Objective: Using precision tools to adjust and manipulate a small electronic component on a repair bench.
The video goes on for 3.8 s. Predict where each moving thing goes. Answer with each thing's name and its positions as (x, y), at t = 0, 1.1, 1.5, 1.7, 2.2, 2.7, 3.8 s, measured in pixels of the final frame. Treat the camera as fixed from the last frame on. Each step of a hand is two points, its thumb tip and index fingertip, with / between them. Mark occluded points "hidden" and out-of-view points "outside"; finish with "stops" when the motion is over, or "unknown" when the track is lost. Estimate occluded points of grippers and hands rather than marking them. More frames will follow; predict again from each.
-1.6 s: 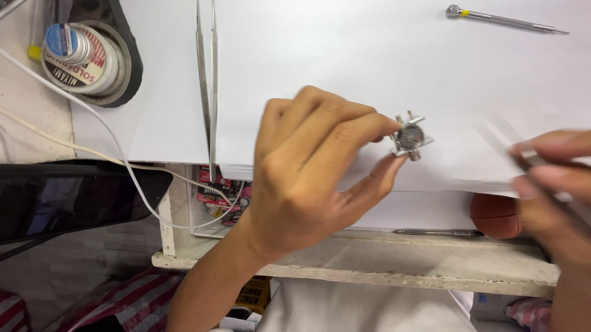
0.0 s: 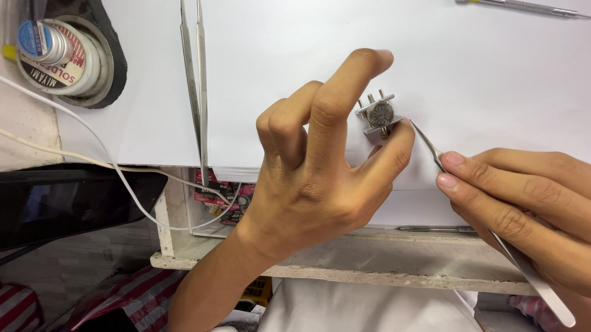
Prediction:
fine-tipped steel tweezers: (492, 231) (491, 234) (491, 235) (482, 238) (446, 236) (448, 236) (503, 174)
left hand: (357, 122)/(393, 141) (352, 122)/(404, 122) (356, 145)/(417, 121) (367, 134)/(365, 97) (378, 130)/(361, 120) (378, 130)/(360, 120) (377, 126)/(366, 108)

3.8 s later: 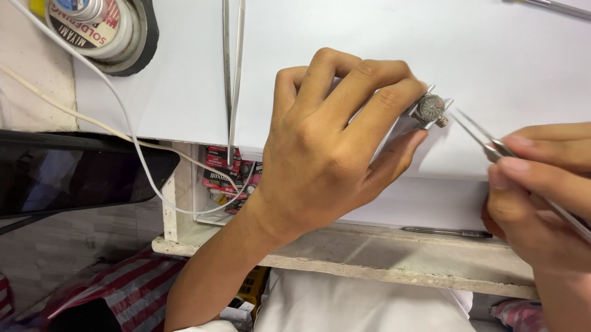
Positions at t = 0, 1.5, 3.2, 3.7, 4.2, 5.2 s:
metal movement holder with watch movement: (430, 108) (434, 108) (426, 113) (431, 112) (435, 117) (435, 119)
fine-tipped steel tweezers: (526, 175) (519, 188) (506, 212) (535, 198) (559, 121) (530, 143)
left hand: (426, 111)/(417, 93) (420, 113)/(418, 97) (395, 117)/(424, 93) (395, 118)/(429, 95) (426, 122)/(429, 101) (416, 115)/(426, 100)
right hand: (500, 163)/(516, 168) (486, 152)/(497, 162) (463, 179)/(474, 172) (492, 171)/(526, 174) outside (547, 159)/(560, 142)

